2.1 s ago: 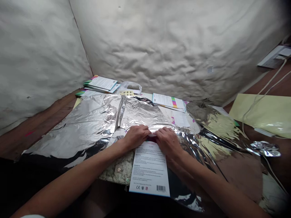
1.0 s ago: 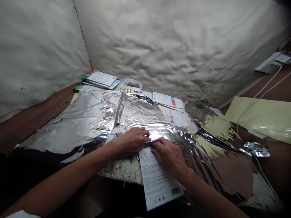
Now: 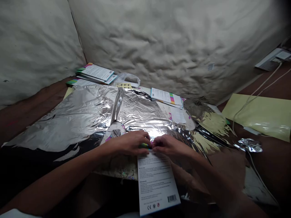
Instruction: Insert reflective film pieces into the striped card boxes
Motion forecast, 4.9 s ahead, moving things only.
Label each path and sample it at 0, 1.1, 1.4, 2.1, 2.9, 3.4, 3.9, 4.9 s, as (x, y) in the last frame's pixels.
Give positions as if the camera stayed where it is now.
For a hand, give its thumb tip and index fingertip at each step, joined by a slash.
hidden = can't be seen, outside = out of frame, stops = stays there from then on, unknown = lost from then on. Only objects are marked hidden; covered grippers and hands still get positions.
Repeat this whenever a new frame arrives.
white card box with colourful stripe: (157, 177) (149, 159) (149, 157) (146, 155) (126, 82) (91, 67) (98, 70) (97, 70)
silver reflective film piece: (70, 121) (70, 121) (70, 121) (70, 121) (70, 121) (70, 121) (70, 121) (70, 135)
left hand: (149, 153)/(153, 149) (152, 132)/(149, 132) (152, 130)/(150, 129) (152, 130)/(150, 128) (120, 78)/(120, 79) (82, 57)/(84, 60) (98, 63)/(98, 64) (18, 180)/(17, 183)
right hand: (155, 150)/(153, 152) (155, 131)/(156, 134) (154, 131)/(151, 131) (158, 127)/(151, 124) (176, 114)/(168, 113) (166, 117)/(163, 114) (163, 118)/(163, 114) (159, 122)/(159, 118)

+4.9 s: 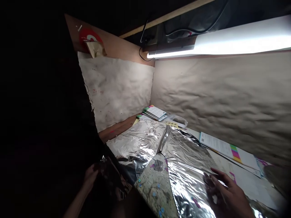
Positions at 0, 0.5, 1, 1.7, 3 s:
silver reflective film piece: (133, 148) (140, 149) (156, 150) (205, 196) (189, 168)
right hand: (211, 173)/(211, 169) (216, 176)/(212, 168) (202, 169)/(189, 164) (246, 196)/(246, 195) (185, 143)/(189, 137)

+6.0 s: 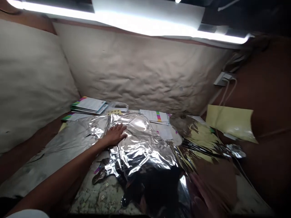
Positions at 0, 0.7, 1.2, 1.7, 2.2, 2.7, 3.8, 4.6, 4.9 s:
silver reflective film piece: (145, 160) (152, 168) (147, 165) (132, 148) (126, 141) (129, 139) (147, 161) (144, 170) (144, 171)
left hand: (126, 135)/(126, 127) (128, 134)/(127, 126) (128, 138)/(128, 128) (124, 141)/(124, 132) (114, 121)/(112, 123) (118, 119)/(116, 118) (136, 180)/(147, 176) (137, 166)/(141, 148) (137, 166)/(142, 150)
right hand: (197, 201)/(194, 180) outside/(203, 208) unknown

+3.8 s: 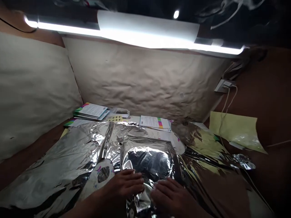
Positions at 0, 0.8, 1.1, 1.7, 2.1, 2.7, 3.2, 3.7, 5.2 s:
silver reflective film piece: (148, 171) (144, 180) (145, 182) (158, 176) (160, 187) (140, 188) (131, 207) (133, 186) (138, 184)
left hand: (136, 191)/(147, 188) (137, 175)/(142, 156) (137, 176)/(142, 158) (153, 166)/(153, 143) unknown

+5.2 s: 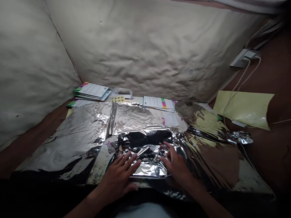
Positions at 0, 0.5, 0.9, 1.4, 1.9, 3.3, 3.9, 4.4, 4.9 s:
silver reflective film piece: (145, 154) (146, 153) (144, 148) (145, 146) (146, 143) (167, 163) (164, 153) (165, 174) (166, 160)
left hand: (136, 188)/(142, 162) (128, 177)/(133, 170) (132, 142)/(123, 144) (145, 151)/(144, 135) (136, 150)/(137, 135) (157, 176)/(161, 152) (156, 153)/(153, 135) (152, 180)/(168, 170) (158, 162)/(155, 143)
right hand: (164, 156)/(165, 143) (166, 164)/(163, 167) (166, 147)/(166, 148) (163, 147)/(166, 133) (159, 148)/(159, 134) (176, 174)/(171, 170) (173, 163)/(177, 147) (183, 205)/(170, 178) (175, 161)/(173, 158)

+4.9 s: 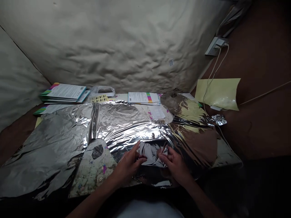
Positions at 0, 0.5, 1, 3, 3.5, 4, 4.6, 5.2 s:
silver reflective film piece: (152, 154) (157, 162) (154, 156) (180, 134) (166, 125) (153, 115) (154, 117) (166, 120)
white card box with colourful stripe: (144, 97) (144, 97) (144, 97) (142, 126) (144, 134) (140, 132) (141, 131) (133, 120)
left hand: (145, 158)/(142, 139) (144, 163)/(144, 168) (151, 157)/(154, 142) (133, 135)/(136, 127) (136, 146)/(140, 123) (137, 145)/(141, 121) (140, 145)/(143, 121) (137, 132)/(140, 108)
right hand: (161, 154)/(160, 150) (161, 168)/(161, 165) (160, 160)/(168, 142) (184, 141)/(181, 139) unknown

